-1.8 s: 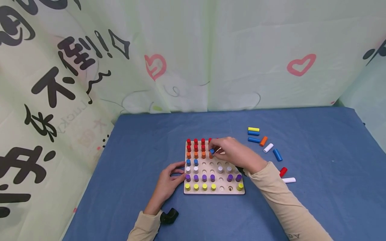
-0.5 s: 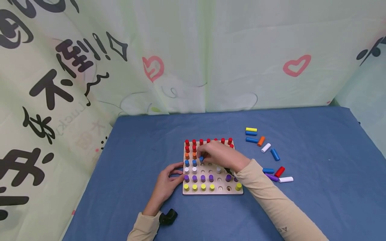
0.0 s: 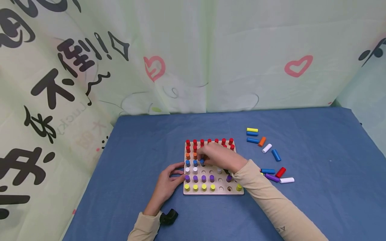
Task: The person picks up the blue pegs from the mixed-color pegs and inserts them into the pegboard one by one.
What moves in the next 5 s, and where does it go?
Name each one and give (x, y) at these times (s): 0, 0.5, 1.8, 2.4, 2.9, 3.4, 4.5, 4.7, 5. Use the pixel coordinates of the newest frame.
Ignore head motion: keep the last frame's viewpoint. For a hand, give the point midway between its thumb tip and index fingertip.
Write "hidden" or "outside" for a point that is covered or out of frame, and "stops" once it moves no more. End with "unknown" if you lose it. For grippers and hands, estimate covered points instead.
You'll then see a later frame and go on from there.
right hand: (206, 162) (207, 164) (212, 158) (226, 150) (237, 146) (245, 143) (252, 141) stops

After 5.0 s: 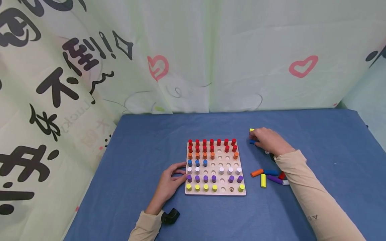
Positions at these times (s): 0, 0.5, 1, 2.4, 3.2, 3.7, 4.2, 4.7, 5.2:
blue peg: (254, 142) (252, 140) (247, 139) (231, 148) (222, 155) (218, 157) (215, 158) (214, 161) (214, 162)
right hand: (256, 142) (253, 140) (249, 141) (233, 151) (225, 157) (222, 159) (218, 161) (217, 163) (216, 164)

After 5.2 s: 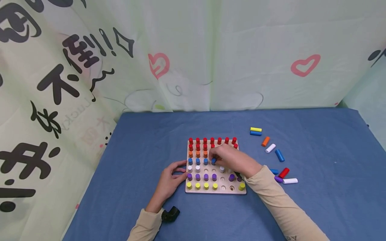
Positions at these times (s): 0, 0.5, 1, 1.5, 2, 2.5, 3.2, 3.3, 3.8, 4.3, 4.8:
right hand: (216, 163) (216, 163) (219, 162) (228, 159) (241, 158) (251, 157) (263, 162) (264, 163) (269, 168) (271, 171) (271, 171)

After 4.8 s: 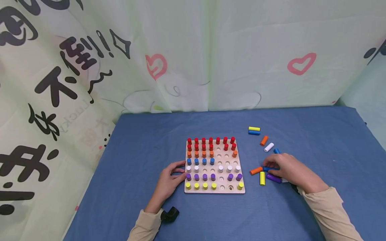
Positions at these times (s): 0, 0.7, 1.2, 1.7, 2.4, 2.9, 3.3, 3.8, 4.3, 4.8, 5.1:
blue peg: (268, 169) (262, 161) (253, 158) (246, 155) (237, 155) (231, 155) (227, 156) (223, 158) stops
right hand: (269, 170) (261, 161) (254, 159) (247, 157) (239, 157) (234, 157) (230, 157) (226, 159) stops

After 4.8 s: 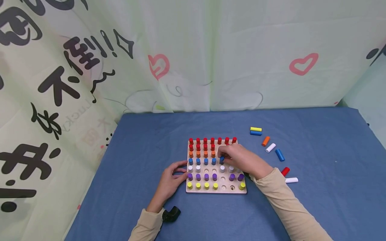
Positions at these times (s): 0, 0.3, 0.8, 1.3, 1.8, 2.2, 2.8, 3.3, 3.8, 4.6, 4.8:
right hand: (225, 160) (226, 161) (226, 161) (227, 163) (225, 162) (229, 159) (245, 156) (255, 153) (263, 153) (275, 152) (276, 153)

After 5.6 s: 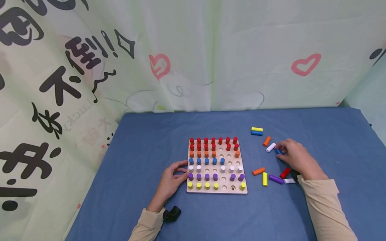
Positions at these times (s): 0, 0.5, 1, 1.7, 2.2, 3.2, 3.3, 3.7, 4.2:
blue peg: (279, 152) (279, 152) (277, 150) (269, 149) (264, 150) (248, 151) (247, 152) (241, 154) (235, 156)
right hand: (279, 153) (280, 152) (277, 151) (269, 151) (264, 151) (249, 153) (247, 154) (242, 157) (236, 159)

